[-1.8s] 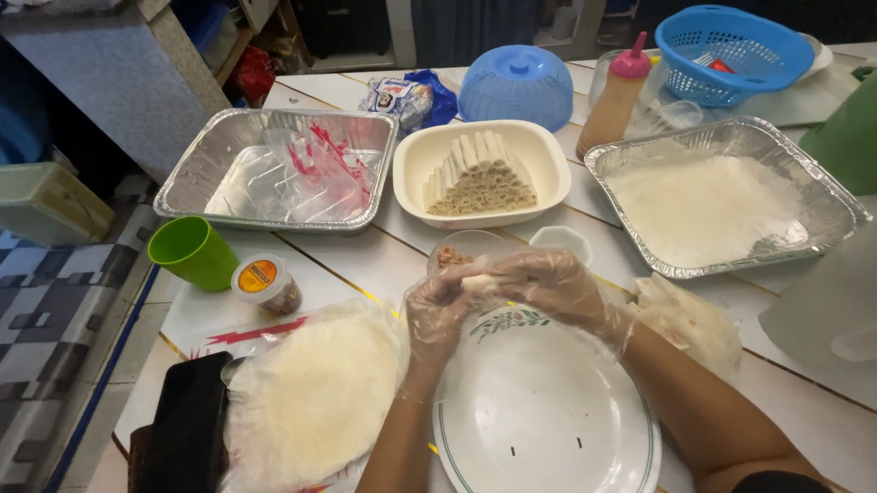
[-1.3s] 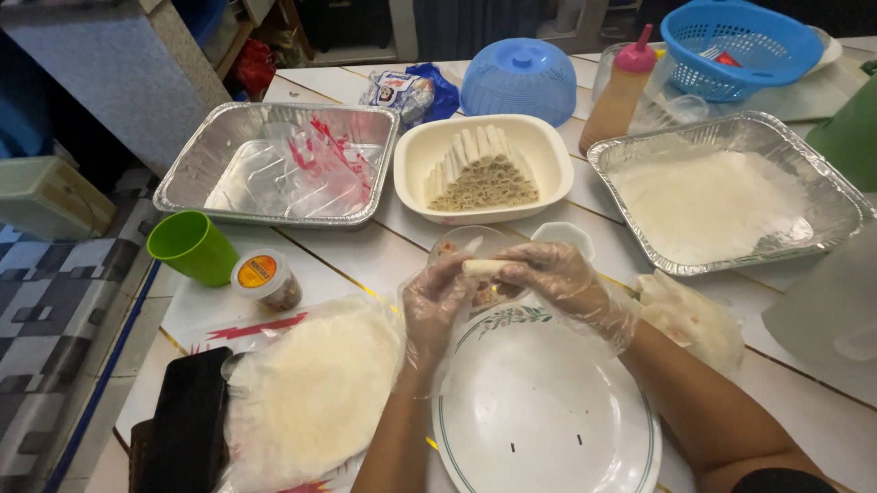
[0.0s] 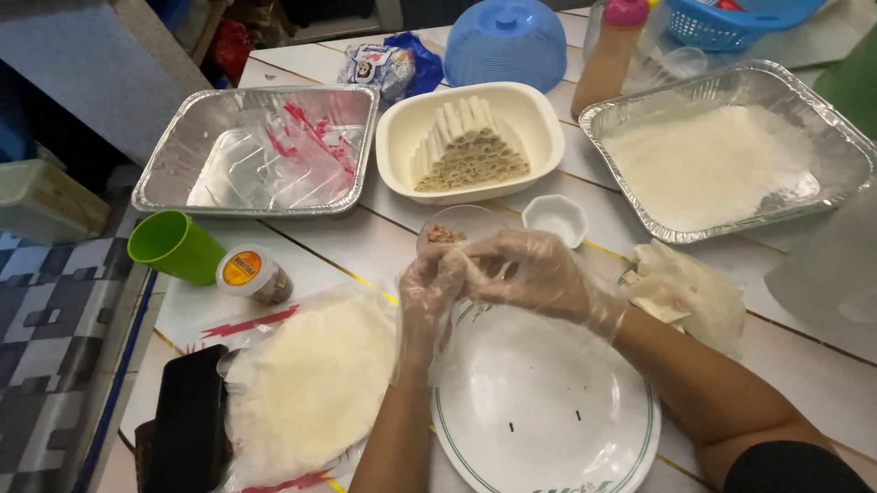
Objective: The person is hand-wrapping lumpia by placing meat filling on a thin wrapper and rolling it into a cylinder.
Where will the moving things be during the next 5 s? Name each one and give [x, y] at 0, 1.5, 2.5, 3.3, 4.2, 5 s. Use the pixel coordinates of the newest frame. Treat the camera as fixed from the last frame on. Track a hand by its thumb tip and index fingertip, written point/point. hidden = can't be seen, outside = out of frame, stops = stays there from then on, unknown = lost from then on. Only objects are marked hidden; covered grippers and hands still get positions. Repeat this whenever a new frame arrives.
lumpia wrapper with meat filling: [470, 268] [484, 273] [482, 263] [485, 253] [486, 250] [487, 261]
left hand: [459, 256]/[457, 247] [484, 268]/[468, 252] [477, 267]/[460, 231] [467, 265]/[448, 226] [476, 267]/[456, 220] [465, 262]/[450, 230]
right hand: [453, 291]/[458, 256] [483, 264]/[483, 263] [498, 250]/[498, 242] [511, 235]/[508, 218] [489, 250]/[495, 214] [492, 248]/[501, 208]

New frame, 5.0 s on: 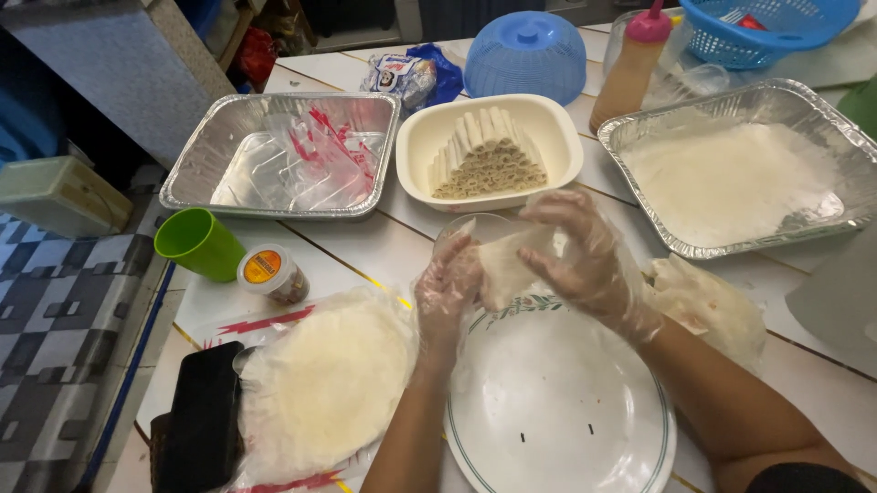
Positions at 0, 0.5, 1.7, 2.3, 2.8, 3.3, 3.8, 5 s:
lumpia wrapper with meat filling: [507, 266] [508, 254] [496, 279] [507, 277] [510, 275] [515, 279] [519, 285] [498, 265]
left hand: [484, 267]/[470, 235] [510, 274]/[499, 243] [469, 262]/[454, 223] [487, 263]/[470, 229] [504, 270]/[482, 238] [491, 272]/[491, 268] [496, 262]/[494, 263] [504, 267]/[499, 262]
right hand: [513, 253]/[523, 214] [506, 260]/[508, 260] [499, 271]/[502, 248] [509, 276]/[505, 252] [513, 257]/[511, 254] [511, 271]/[513, 268] [523, 264]/[520, 259] [500, 277]/[500, 263]

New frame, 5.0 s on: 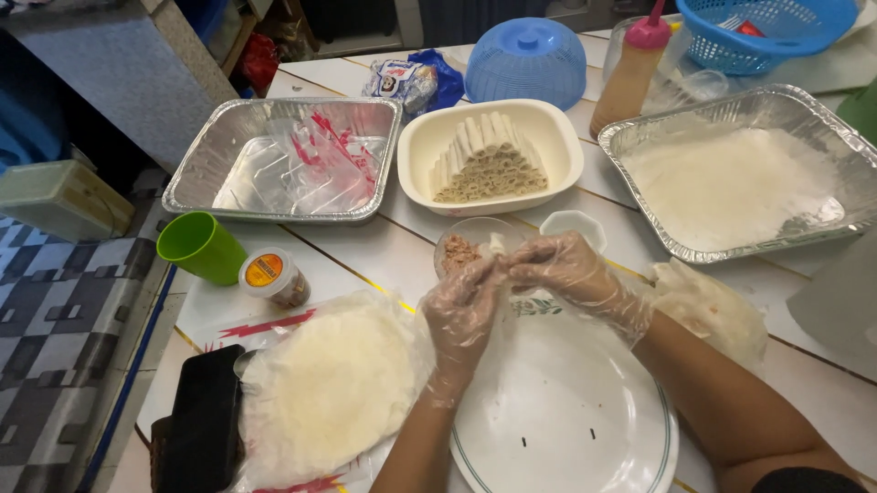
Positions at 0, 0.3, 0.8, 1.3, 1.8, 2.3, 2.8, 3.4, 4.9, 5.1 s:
lumpia wrapper with meat filling: [499, 268] [502, 288] [502, 280] [508, 277] [517, 290] [520, 291] [501, 280] stops
left hand: [504, 270]/[499, 265] [501, 276]/[497, 263] [485, 264]/[477, 255] [479, 262]/[480, 260] [514, 281]/[497, 256] [491, 267]/[496, 273] [501, 283]/[507, 270] [509, 281]/[511, 264] [502, 276]/[493, 248] [521, 283]/[503, 246]
right hand: [500, 280]/[500, 266] [499, 277]/[497, 268] [511, 266]/[506, 262] [509, 258]/[507, 245] [522, 246]/[520, 245] [512, 248]/[518, 233] [512, 259]/[517, 261] [512, 264]/[520, 262] [513, 267]/[512, 255] [521, 260]/[519, 254]

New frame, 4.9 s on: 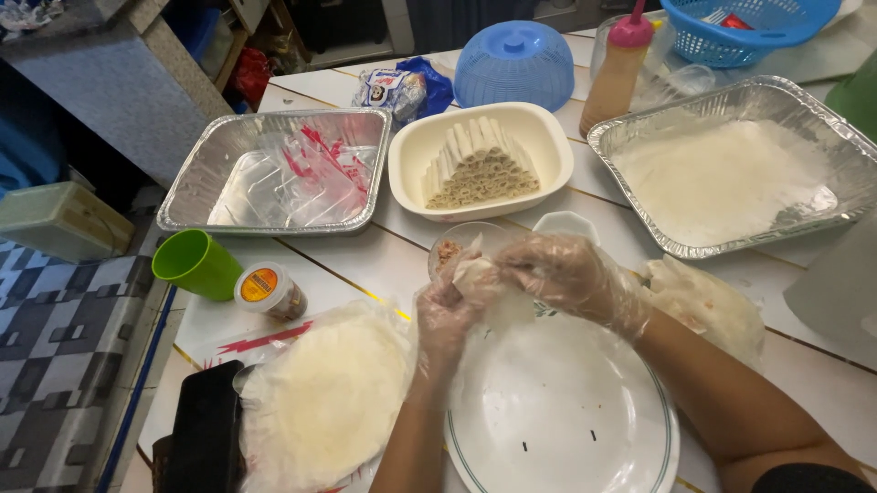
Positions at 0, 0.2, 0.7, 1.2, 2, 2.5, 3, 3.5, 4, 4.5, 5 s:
lumpia wrapper with meat filling: [491, 285] [495, 285] [494, 288] [492, 269] [488, 293] [499, 302] [497, 299] [495, 297] [485, 289] [492, 293] [499, 309]
left hand: [491, 280]/[481, 253] [509, 287]/[490, 251] [495, 274]/[481, 261] [485, 281]/[470, 262] [491, 278]/[489, 283] [499, 282]/[492, 283] [492, 290]/[490, 293] [503, 284]/[491, 279] [471, 272]/[470, 274] [495, 278]/[489, 269] [483, 279]/[479, 266]
right hand: [501, 271]/[499, 260] [509, 264]/[507, 258] [510, 250]/[506, 245] [508, 258]/[500, 233] [492, 295]/[485, 257] [494, 286]/[493, 257] [492, 294]/[494, 269] [490, 287]/[501, 264] [504, 272]/[511, 255] [499, 280]/[495, 247] [492, 296]/[488, 275]

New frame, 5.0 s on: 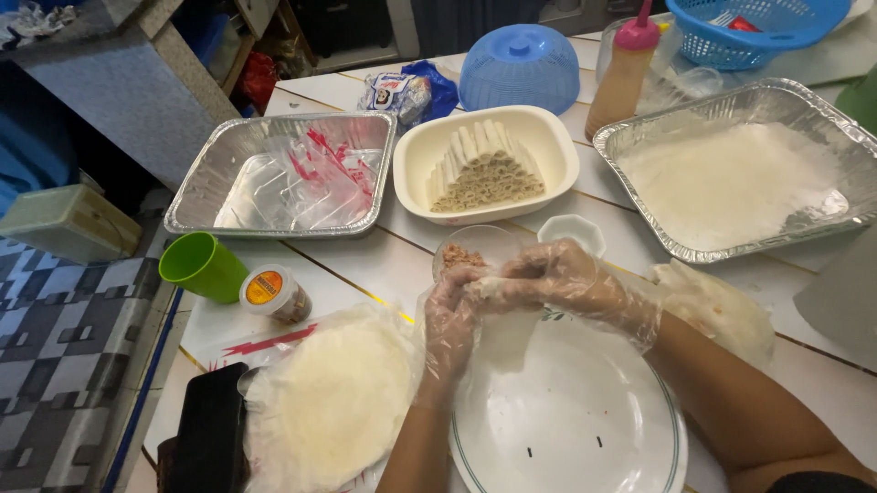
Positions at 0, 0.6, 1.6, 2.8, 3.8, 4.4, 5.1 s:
lumpia wrapper with meat filling: [502, 311] [514, 301] [519, 293] [505, 311] [571, 390] [539, 418] [535, 416]
left hand: [485, 281]/[481, 268] [524, 306]/[509, 289] [534, 313]/[513, 270] [511, 300]/[501, 281] [536, 408]/[543, 392] [547, 452]/[544, 425] [552, 463]/[534, 433]
right hand: [494, 298]/[490, 276] [504, 262]/[501, 264] [506, 261]/[505, 255] [512, 283]/[503, 267] [573, 377]/[569, 365] [563, 431]/[548, 415] [551, 413]/[547, 401]

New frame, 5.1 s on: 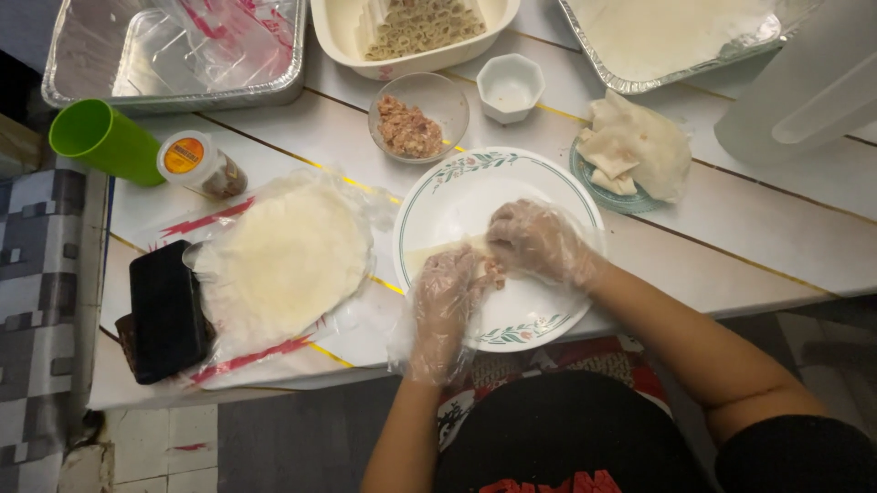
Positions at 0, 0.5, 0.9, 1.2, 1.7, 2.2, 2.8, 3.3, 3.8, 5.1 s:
lumpia wrapper with meat filling: [477, 253] [482, 258] [477, 253] [482, 253] [485, 252] [492, 250] [485, 253] [493, 255] stops
left hand: [491, 288]/[475, 267] [493, 285]/[474, 262] [494, 284]/[496, 245] [502, 286]/[514, 247] [499, 288]/[511, 254] [473, 273]/[478, 251] [468, 281]/[474, 247] [467, 275]/[475, 244] [489, 271]/[472, 245] [474, 279]/[473, 241]
right hand: [491, 251]/[488, 242] [500, 250]/[480, 232] [504, 222]/[490, 218] [509, 239]/[486, 233] [493, 235]/[482, 226] [530, 170]/[526, 159] [504, 283]/[492, 272] [517, 291]/[513, 287] [524, 288]/[517, 284] [531, 293]/[503, 292]

